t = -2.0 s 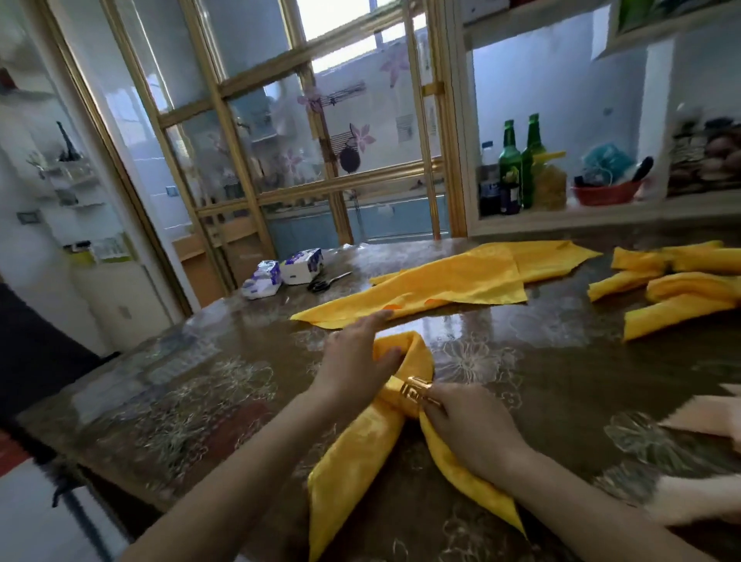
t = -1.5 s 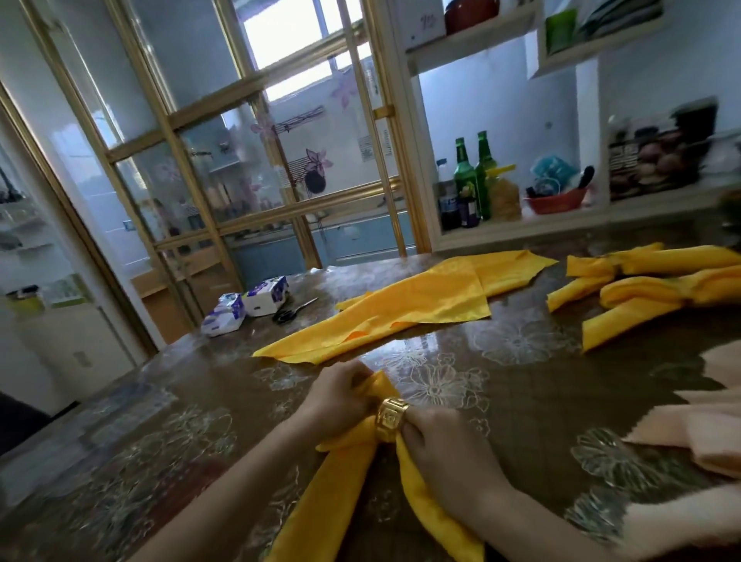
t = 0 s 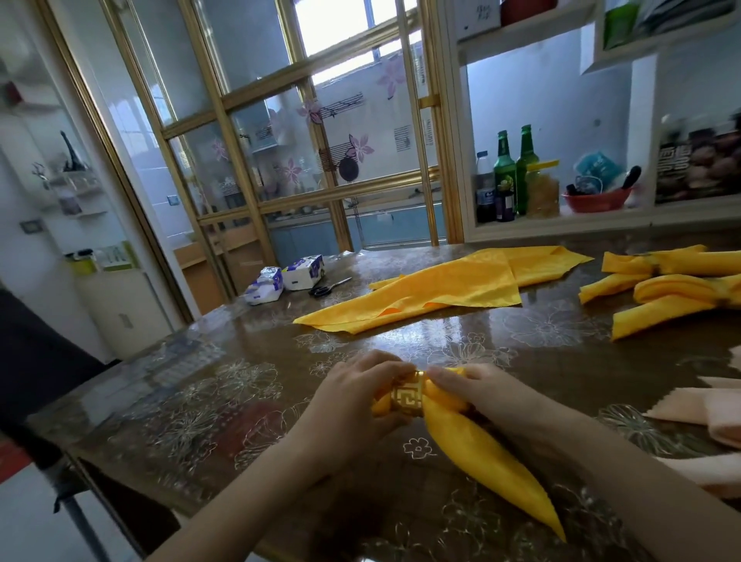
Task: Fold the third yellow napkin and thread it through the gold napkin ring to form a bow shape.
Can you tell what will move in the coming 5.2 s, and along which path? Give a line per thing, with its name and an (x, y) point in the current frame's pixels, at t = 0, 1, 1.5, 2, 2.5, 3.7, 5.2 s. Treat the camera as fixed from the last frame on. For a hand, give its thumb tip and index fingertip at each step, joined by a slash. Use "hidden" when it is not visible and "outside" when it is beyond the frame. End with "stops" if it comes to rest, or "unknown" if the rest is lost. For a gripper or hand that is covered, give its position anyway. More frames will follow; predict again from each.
yellow cloth napkin: (438, 406) (451, 387) (453, 372) (381, 391) (402, 395) (463, 346) (617, 315)
gold napkin ring: (408, 394) (424, 385) (426, 366) (406, 382) (429, 390) (438, 345) (586, 309)
left hand: (418, 417)/(420, 357) (375, 395)/(379, 407) (417, 368)/(422, 370) (460, 418)/(447, 395) (461, 419)/(459, 408) (444, 347)/(435, 345) (528, 370)/(504, 346)
right hand: (421, 368)/(422, 391) (469, 368)/(449, 331) (452, 360)/(449, 361) (420, 383)/(420, 346) (457, 393)/(441, 365) (448, 363)/(448, 353) (539, 346)/(530, 331)

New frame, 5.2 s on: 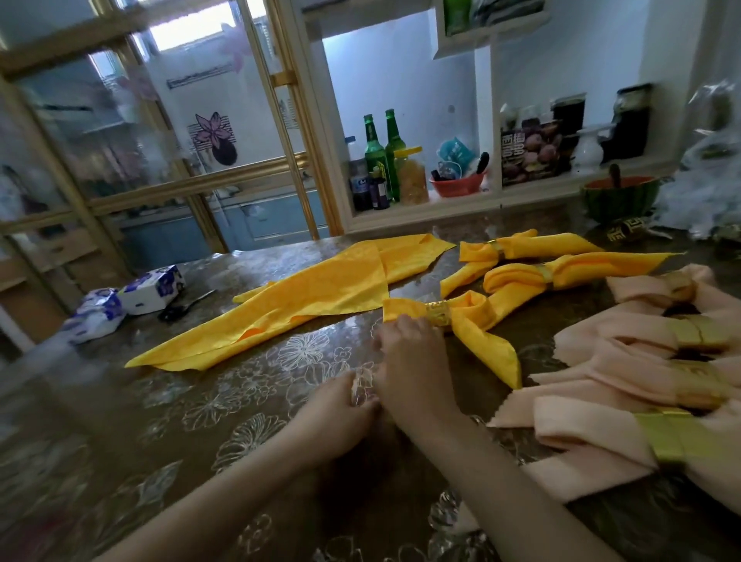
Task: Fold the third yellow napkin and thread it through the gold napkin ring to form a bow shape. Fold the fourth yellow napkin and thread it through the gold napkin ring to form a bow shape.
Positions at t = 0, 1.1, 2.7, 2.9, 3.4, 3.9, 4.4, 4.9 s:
yellow cloth napkin: (463, 319) (439, 320) stops
yellow cloth napkin: (284, 304) (296, 303) outside outside outside outside outside (188, 494)
left hand: (384, 395)/(364, 365) (288, 309)/(291, 305) outside unknown
right hand: (392, 366)/(383, 351) (315, 395)/(315, 366) (232, 170)/(228, 182) (240, 144)/(252, 163) (339, 514)/(303, 458) outside/(343, 518) (264, 464)/(266, 445) (338, 424)/(341, 413)

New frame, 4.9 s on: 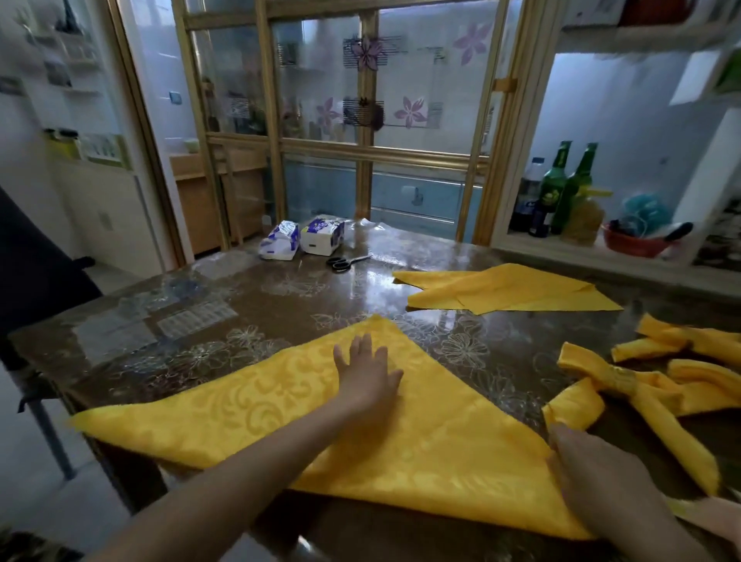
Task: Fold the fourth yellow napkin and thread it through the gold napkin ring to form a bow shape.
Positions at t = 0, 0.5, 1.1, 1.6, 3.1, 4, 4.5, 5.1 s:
yellow cloth napkin: (376, 429) (345, 416) (343, 412) (329, 410) (379, 412) (361, 424) stops
left hand: (395, 364)/(378, 343) (289, 364)/(276, 345) (295, 354)/(285, 339) (279, 424)/(275, 383) (370, 418)/(359, 377) (331, 347)/(332, 341) (352, 324)/(352, 313) (343, 329)/(354, 330)
right hand: (535, 442)/(533, 433) (392, 433)/(384, 380) (373, 420)/(378, 373) (361, 412)/(377, 371) (507, 494)/(491, 430) (406, 359)/(416, 351) (403, 338)/(411, 341) (411, 343)/(396, 336)

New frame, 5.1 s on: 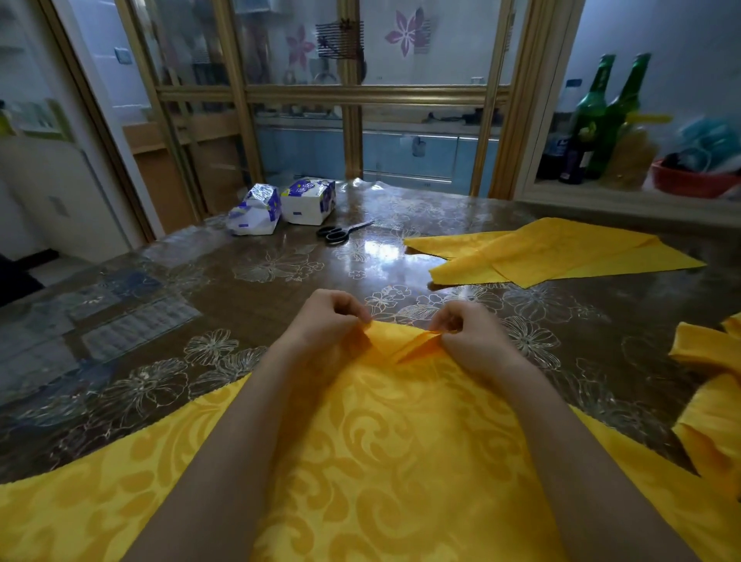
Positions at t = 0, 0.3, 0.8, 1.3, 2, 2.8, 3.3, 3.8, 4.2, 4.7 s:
yellow cloth napkin: (394, 458) (398, 457) (387, 437) (392, 444) (392, 465) (401, 476) (400, 470) (404, 462) (381, 452) (387, 484)
left hand: (352, 327)/(368, 328) (381, 337)/(380, 322) (392, 311)/(386, 327) (381, 343)/(385, 329) (375, 343)/(388, 338) (393, 351)/(390, 348) (376, 357)/(393, 349) (387, 370)/(372, 357) (372, 362)/(384, 343) (374, 389)/(370, 382)
right hand: (449, 340)/(429, 333) (439, 336)/(421, 342) (420, 345)/(413, 339) (408, 351)/(415, 348) (430, 353)/(414, 352) (416, 371)/(418, 366) (441, 362)/(427, 357) (419, 401)/(426, 400) (427, 373)/(419, 357) (422, 403)/(425, 407)

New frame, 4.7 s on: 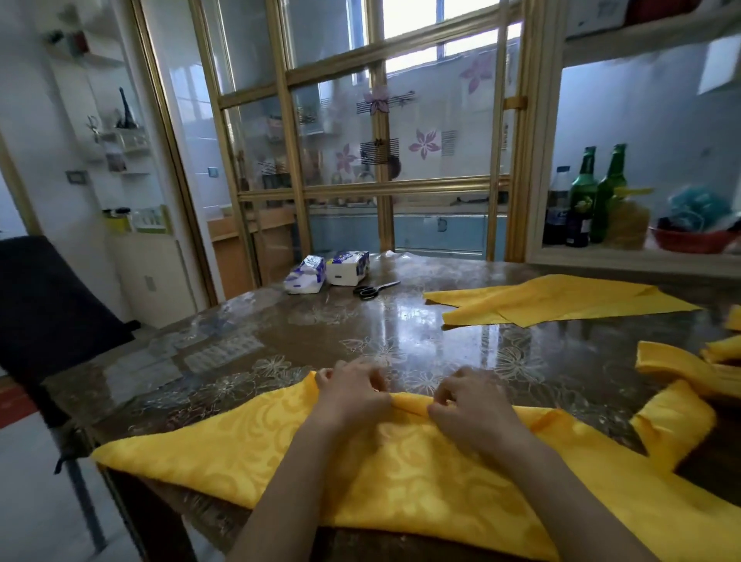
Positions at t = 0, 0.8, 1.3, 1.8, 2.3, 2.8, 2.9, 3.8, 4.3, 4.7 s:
yellow cloth napkin: (399, 463) (416, 465) (424, 476) (426, 475) (421, 462) (429, 467) (426, 465) (434, 482) (438, 480) (436, 498)
left hand: (391, 389)/(389, 387) (402, 384)/(402, 391) (416, 409)/(410, 434) (414, 417)/(398, 383) (373, 432)/(390, 442) (420, 415)/(412, 418) (417, 413)/(404, 388) (402, 437)/(400, 428) (401, 429)/(400, 444) (395, 486)/(391, 489)
right hand: (426, 397)/(429, 403) (441, 399)/(442, 388) (456, 422)/(436, 403) (437, 422)/(437, 398) (477, 414)/(452, 401) (455, 417)/(464, 411) (439, 424)/(453, 402) (467, 478)/(446, 448) (470, 461)/(454, 428) (485, 475)/(463, 464)

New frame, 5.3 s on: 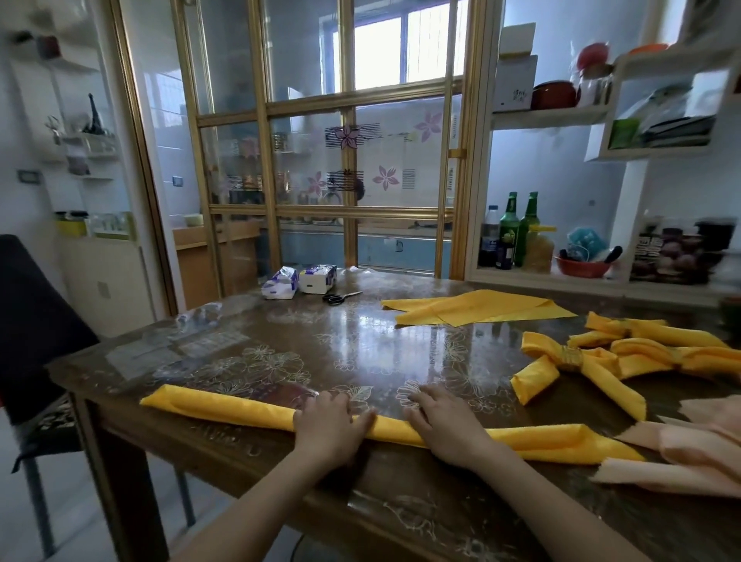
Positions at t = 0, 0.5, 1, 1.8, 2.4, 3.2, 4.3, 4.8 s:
yellow cloth napkin: (388, 430) (411, 434) (400, 430) (369, 429) (421, 395) (427, 385) (418, 415) (458, 412)
left hand: (374, 405)/(348, 413) (394, 416)/(363, 394) (406, 375)/(397, 436) (360, 414)/(359, 409) (364, 394)/(360, 393) (398, 394)/(374, 388) (425, 473)/(399, 455) (427, 427)/(421, 420)
right hand: (406, 404)/(407, 391) (471, 442)/(472, 421) (391, 413)/(393, 410) (375, 431)/(372, 415) (439, 400)/(441, 390) (436, 401)/(423, 394) (417, 427)/(425, 410) (480, 439)/(481, 431)

